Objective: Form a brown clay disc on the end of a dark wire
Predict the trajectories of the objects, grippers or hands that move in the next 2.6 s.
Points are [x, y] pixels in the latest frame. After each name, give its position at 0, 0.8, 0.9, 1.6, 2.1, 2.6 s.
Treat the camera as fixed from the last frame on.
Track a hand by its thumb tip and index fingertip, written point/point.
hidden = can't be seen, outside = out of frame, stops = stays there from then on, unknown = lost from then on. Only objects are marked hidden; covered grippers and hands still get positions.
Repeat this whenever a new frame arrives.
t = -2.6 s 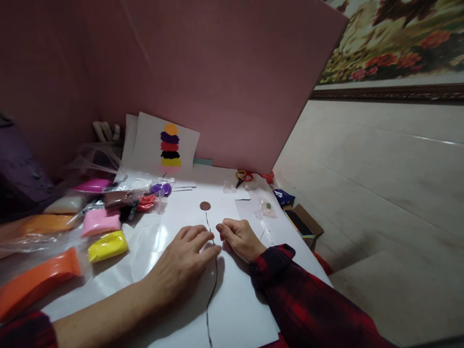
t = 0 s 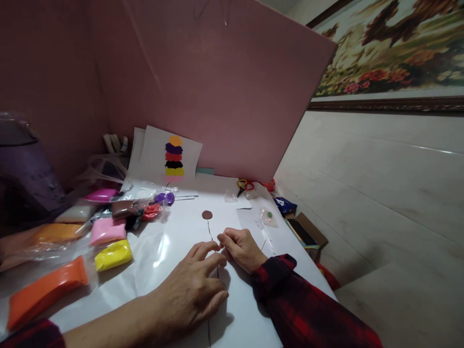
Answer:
left hand: [226, 293]/[219, 299] [228, 298]/[226, 299] [228, 297]/[226, 298] [226, 294]/[220, 298] [226, 297]/[225, 299] [210, 254]/[208, 259]

